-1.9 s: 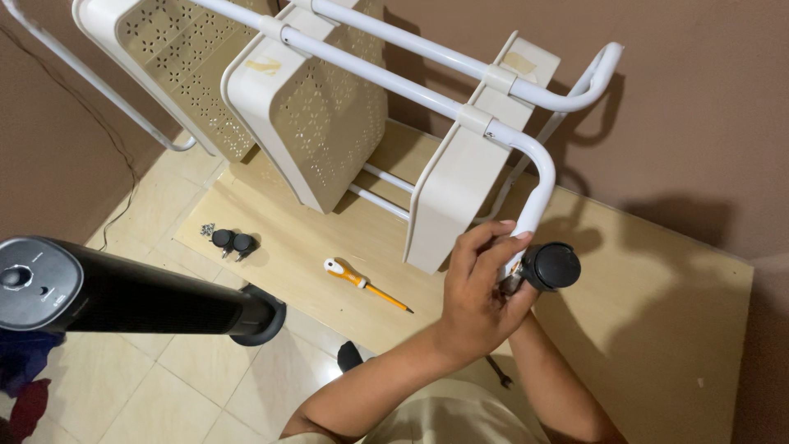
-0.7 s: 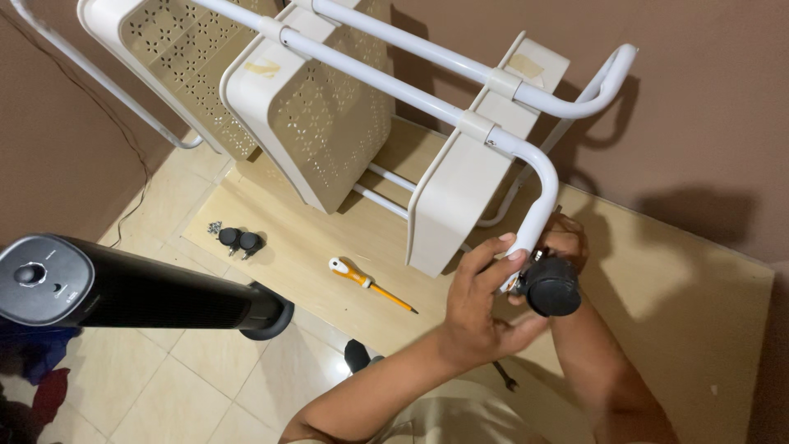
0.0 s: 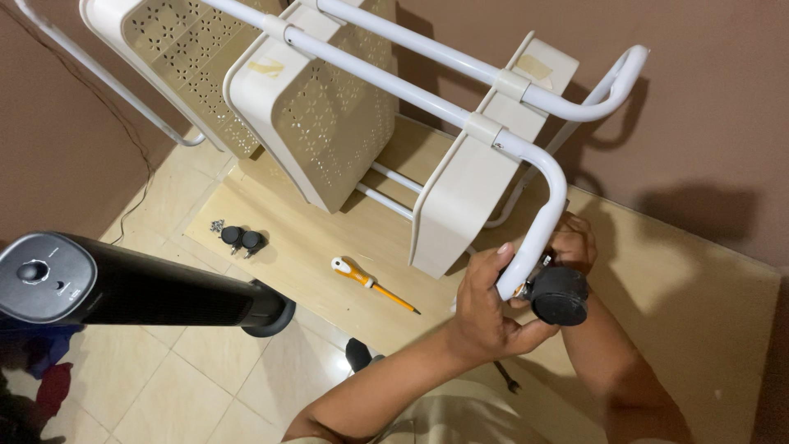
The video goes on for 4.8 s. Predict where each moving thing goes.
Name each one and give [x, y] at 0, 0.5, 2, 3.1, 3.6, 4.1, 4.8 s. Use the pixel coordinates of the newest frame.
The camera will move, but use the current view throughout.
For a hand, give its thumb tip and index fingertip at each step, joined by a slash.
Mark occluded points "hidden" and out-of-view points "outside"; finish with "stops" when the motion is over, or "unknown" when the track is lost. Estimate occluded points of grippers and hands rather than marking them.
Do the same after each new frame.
left hand: [568, 311]/[505, 249] [556, 316]/[509, 256] [534, 299]/[506, 261] [531, 310]/[495, 261] [515, 310]/[496, 259] [504, 302]/[494, 254] [485, 325]/[482, 267]
right hand: [548, 214]/[544, 209] [524, 218]/[529, 215] [511, 247]/[528, 245] [498, 253]/[522, 259] [508, 230]/[537, 241] [494, 233]/[525, 253] [502, 220]/[531, 247]

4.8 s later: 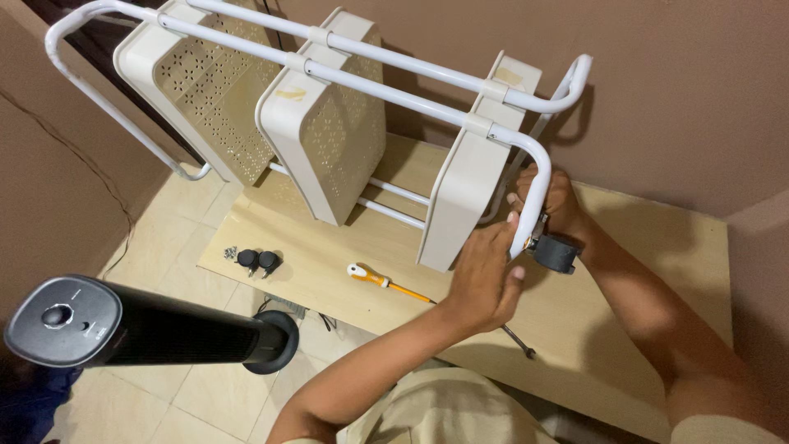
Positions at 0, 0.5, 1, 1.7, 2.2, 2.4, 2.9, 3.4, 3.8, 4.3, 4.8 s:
orange and white screwdriver: [388, 284] [390, 281] [384, 279] [456, 312] [481, 320] [495, 319] [526, 323] [517, 321] [520, 320] [528, 321] [533, 303]
silver adjustable wrench: [544, 217] [546, 214] [546, 213] [546, 213] [547, 214] [546, 213] [553, 210] [553, 203] stops
left hand: [517, 265]/[513, 212] [368, 282]/[377, 257] [356, 279]/[365, 265] [422, 365]/[422, 327] [453, 372]/[455, 342] [466, 369]/[472, 347] [520, 364]/[508, 366] [526, 357]/[518, 382] [528, 366]/[521, 387] [522, 368]/[522, 386] [534, 342]/[522, 351]
right hand: [511, 191]/[538, 208] [513, 193]/[539, 203] [513, 193]/[540, 203] [512, 190]/[537, 205] [512, 195]/[539, 204] [511, 194]/[539, 204] [518, 191]/[545, 200] [522, 185]/[551, 197] [522, 186]/[548, 200] [523, 187]/[551, 198] [522, 186]/[554, 196]

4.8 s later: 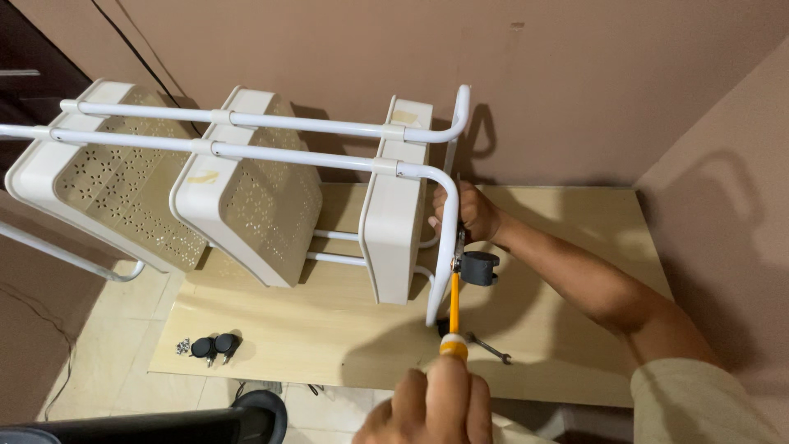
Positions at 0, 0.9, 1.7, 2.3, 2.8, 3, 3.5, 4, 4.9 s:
orange and white screwdriver: [454, 334] [454, 335] [455, 338] [455, 336] [434, 356] [410, 360] [410, 348] [399, 343] [383, 358]
silver adjustable wrench: [461, 229] [465, 223] [483, 209] [487, 194] [485, 198] [487, 198] [482, 199] [475, 203] [484, 204]
left hand: [460, 375]/[450, 387] [446, 375]/[438, 387] [457, 392]/[453, 387] [460, 390]/[448, 397] [419, 396]/[413, 396] [390, 411]/[383, 395] [385, 398]/[362, 379] [367, 380]/[348, 362] [356, 396]/[334, 383]
right hand: [430, 221]/[459, 223] [452, 233]/[466, 225] [469, 212]/[489, 212] [468, 192]/[487, 200] [472, 196]/[479, 201] [472, 200]/[483, 205] [464, 208]/[467, 195] [466, 206]/[466, 197] [486, 180]/[495, 144]

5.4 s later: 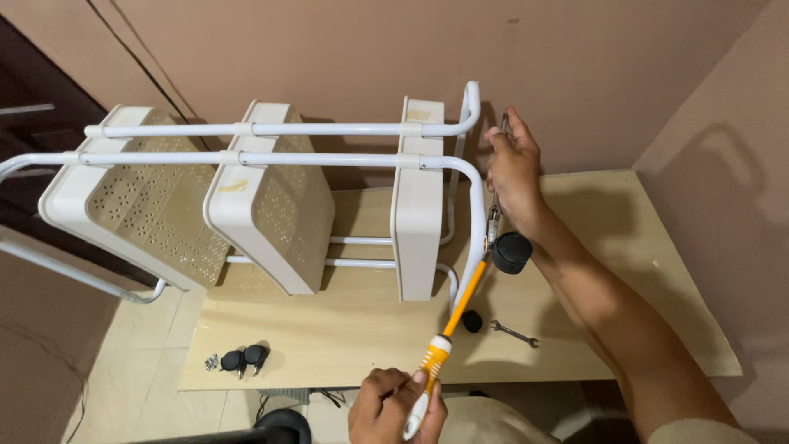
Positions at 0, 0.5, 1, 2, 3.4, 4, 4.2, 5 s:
orange and white screwdriver: [445, 335] [463, 336] [476, 333] [483, 334] [477, 335] [482, 338] [484, 338] [472, 326]
silver adjustable wrench: [498, 187] [492, 187] [491, 187] [497, 180] [500, 174] [497, 176] [498, 174] [512, 175]
left hand: [435, 383]/[420, 375] [464, 386]/[455, 382] [482, 383]/[469, 378] [492, 380]/[487, 382] [488, 384]/[472, 373] [490, 381]/[478, 352] [492, 380]/[481, 351] [474, 366]/[466, 336]
right hand: [493, 133]/[510, 109] [489, 131]/[497, 107] [489, 133]/[496, 109] [491, 123]/[500, 94] [497, 119]/[513, 78] [502, 77]/[499, 88] [501, 79]/[498, 89] [523, 87]/[523, 82]

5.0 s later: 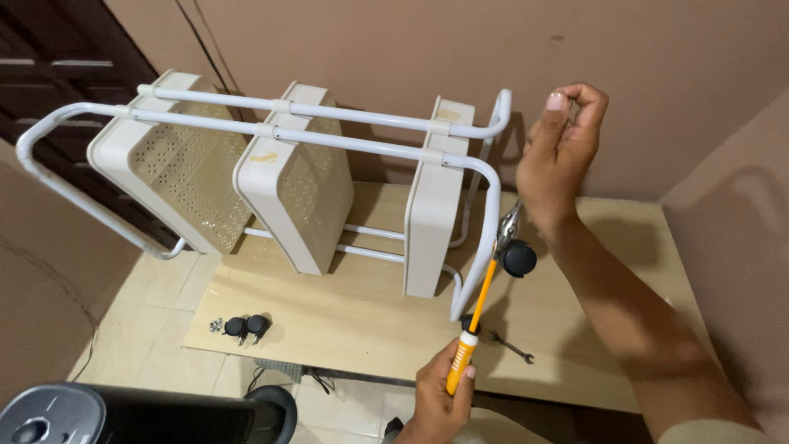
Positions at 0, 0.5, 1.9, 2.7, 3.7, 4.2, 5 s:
orange and white screwdriver: [471, 331] [467, 318] [479, 314] [486, 286] [454, 336] [448, 348] [431, 339]
silver adjustable wrench: [530, 187] [539, 199] [521, 206] [537, 243] [526, 308] [531, 210] [523, 184]
left hand: [468, 369]/[464, 339] [465, 344]/[464, 321] [485, 336]/[479, 317] [494, 302]/[484, 278] [449, 360]/[448, 353] [439, 372]/[439, 366] [420, 366]/[420, 366]
right hand: [552, 105]/[553, 101] [584, 133]/[581, 132] [546, 152]/[551, 147] [552, 242]/[567, 226] [554, 409]/[545, 375] [584, 160]/[567, 170] [564, 93]/[547, 118]

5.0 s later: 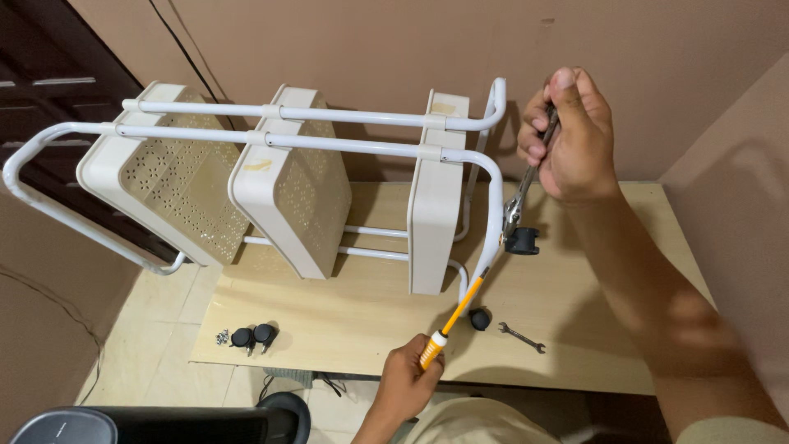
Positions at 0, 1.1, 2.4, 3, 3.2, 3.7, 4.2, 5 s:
orange and white screwdriver: [444, 333] [466, 231] [461, 235] [464, 240] [461, 240] [465, 243] [467, 245] [470, 238]
silver adjustable wrench: [531, 170] [534, 160] [545, 200] [536, 291] [544, 279] [533, 180] [517, 172] [523, 179]
left hand: [435, 361]/[435, 361] [515, 255]/[485, 257] [510, 257]/[482, 258] [504, 261]/[483, 262] [503, 262]/[480, 263] [509, 265]/[480, 267] [509, 265]/[481, 267] [515, 264]/[487, 264]
right hand: [572, 71]/[553, 99] [564, 65]/[551, 95] [607, 142]/[579, 157] [577, 400]/[559, 350] [569, 337]/[564, 318] [578, 76]/[557, 109] [531, 70]/[524, 102] [543, 105]/[533, 131]

